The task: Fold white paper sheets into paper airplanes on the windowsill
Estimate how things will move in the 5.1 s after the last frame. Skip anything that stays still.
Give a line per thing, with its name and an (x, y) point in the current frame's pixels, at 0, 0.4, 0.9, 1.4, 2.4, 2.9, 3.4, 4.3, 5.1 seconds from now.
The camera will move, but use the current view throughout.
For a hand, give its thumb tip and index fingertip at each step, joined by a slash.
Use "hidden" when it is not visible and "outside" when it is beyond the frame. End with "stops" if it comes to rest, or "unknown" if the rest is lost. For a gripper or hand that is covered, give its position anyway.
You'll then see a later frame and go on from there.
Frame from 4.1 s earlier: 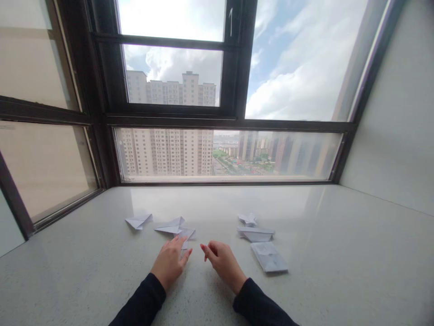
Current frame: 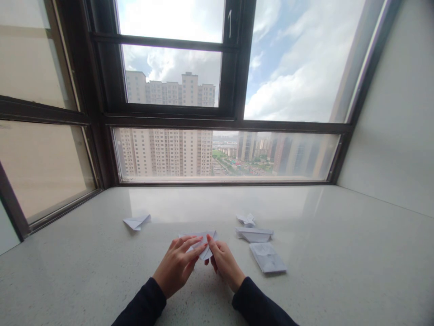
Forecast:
white folded paper airplane: (204, 244) (204, 245) (202, 243) (200, 244) (184, 236) (173, 228) (172, 231) (187, 244) (186, 247)
white folded paper airplane: hidden hidden (189, 258) (189, 258) (189, 257) (196, 248) (209, 232) (201, 239) (198, 241)
left hand: (195, 258)/(209, 246) (186, 263)/(208, 246) (187, 243)/(191, 231) (192, 240)/(194, 229) (181, 233)/(182, 223) (169, 232)/(168, 220) (168, 234)/(167, 220) (189, 236)/(182, 221) (186, 236)/(181, 221)
right hand: (208, 235)/(206, 261) (208, 235)/(205, 262) (208, 235)/(206, 259) (206, 236)/(205, 258) (200, 253)/(203, 248) (207, 238)/(208, 243) (222, 227)/(222, 230) (215, 230)/(213, 233) (205, 238)/(206, 242)

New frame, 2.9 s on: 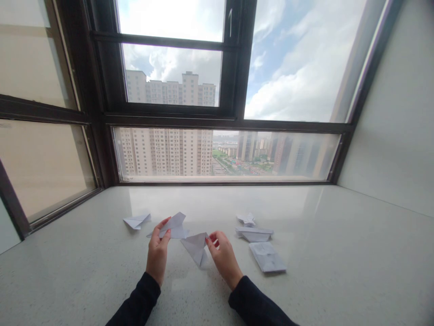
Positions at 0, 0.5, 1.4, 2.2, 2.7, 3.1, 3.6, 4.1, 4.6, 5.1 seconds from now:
white folded paper airplane: (173, 227) (172, 231) (187, 243) (186, 247) (191, 248) hidden hidden hidden hidden hidden
white folded paper airplane: (196, 247) (209, 231) (201, 239) (198, 240) (202, 240) (202, 243) (200, 244) stops
left hand: (169, 231)/(168, 219) (168, 233)/(167, 219) (189, 236)/(183, 220) (186, 235)/(181, 221) (191, 240)/(183, 219) (198, 248)/(202, 240) (198, 249)/(203, 238) (198, 249)/(202, 236) (197, 248)/(200, 233) (197, 248)/(199, 232)
right hand: (207, 238)/(208, 242) (222, 226)/(222, 229) (215, 230)/(214, 232) (205, 237)/(206, 241) (206, 237)/(206, 241) (206, 238)/(206, 241) (204, 240)/(205, 243) stops

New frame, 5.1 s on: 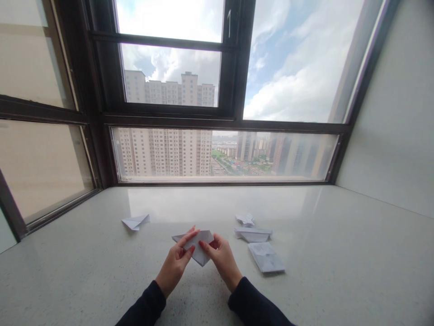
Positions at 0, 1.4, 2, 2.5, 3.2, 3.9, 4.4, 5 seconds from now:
left hand: (196, 248)/(199, 233) (195, 247)/(198, 232) (195, 247)/(197, 232) (196, 248)/(198, 233) (196, 248)/(200, 233) (197, 250)/(200, 233) (197, 249)/(200, 233) (177, 232)/(177, 219)
right hand: (201, 242)/(203, 243) (203, 240)/(208, 244) (203, 240)/(209, 234) (201, 243)/(198, 242) (201, 243)/(197, 248) (202, 244)/(197, 247) (201, 244)/(197, 247) (206, 237)/(203, 238)

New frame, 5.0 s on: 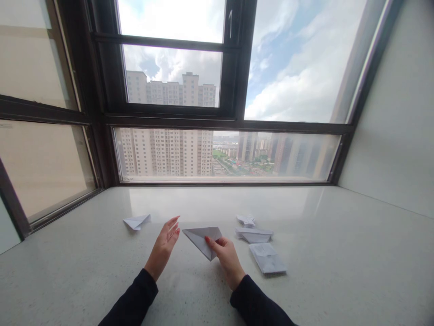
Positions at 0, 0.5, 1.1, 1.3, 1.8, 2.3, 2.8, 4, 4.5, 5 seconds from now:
white folded paper airplane: (203, 241) (200, 244) (201, 242) (203, 241) (203, 241) (201, 242) (199, 245) (197, 252) (197, 250) (197, 248)
white folded paper airplane: (137, 222) (139, 221) (163, 242) (176, 251) (176, 253) (183, 233) (188, 234) hidden hidden hidden
left hand: (178, 232)/(178, 219) (144, 225)/(143, 217) (181, 252)/(174, 241) (185, 257)/(185, 246) (177, 260)/(167, 250) (185, 233)/(188, 237) (183, 235)/(190, 242) (195, 255)/(199, 260) (195, 253)/(200, 258) (196, 251)/(201, 255)
right hand: (207, 238)/(204, 239) (205, 242)/(199, 242) (206, 240)/(200, 239) (207, 239)/(201, 239) (207, 239)/(202, 239) (205, 240)/(199, 237) (201, 243)/(199, 247) (199, 251)/(197, 254) (199, 248)/(196, 248) (200, 244)/(200, 246)

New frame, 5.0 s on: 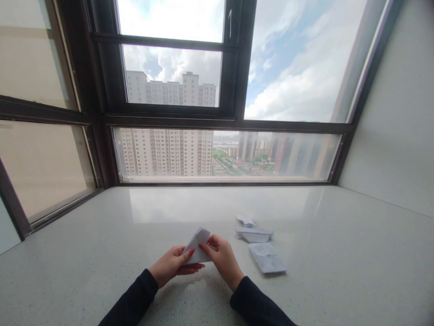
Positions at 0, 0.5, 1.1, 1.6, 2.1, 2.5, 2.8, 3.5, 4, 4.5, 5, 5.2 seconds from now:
white folded paper airplane: (197, 247) (195, 241) (195, 247) (193, 248) (193, 249) (193, 249) (193, 249) (195, 254) (196, 255) (196, 258) (197, 256) (198, 253)
left hand: (196, 250)/(201, 254) (193, 243)/(199, 245) (198, 253)/(203, 254) (200, 254)/(206, 276) (198, 252)/(203, 276) (196, 251)/(201, 277) (195, 252)/(201, 277) (200, 262)/(203, 282) (203, 273)/(208, 289) (202, 278)/(209, 292) (204, 273)/(210, 284) (204, 267)/(209, 285)
right hand: (200, 244)/(200, 245) (206, 236)/(204, 240) (201, 245)/(204, 249) (197, 249)/(201, 253) (197, 249)/(200, 254) (197, 249)/(199, 253) (197, 249)/(197, 249) (197, 251)/(196, 256) (197, 250)/(198, 258) (198, 252)/(203, 260) (198, 249)/(204, 258) (201, 246)/(205, 256)

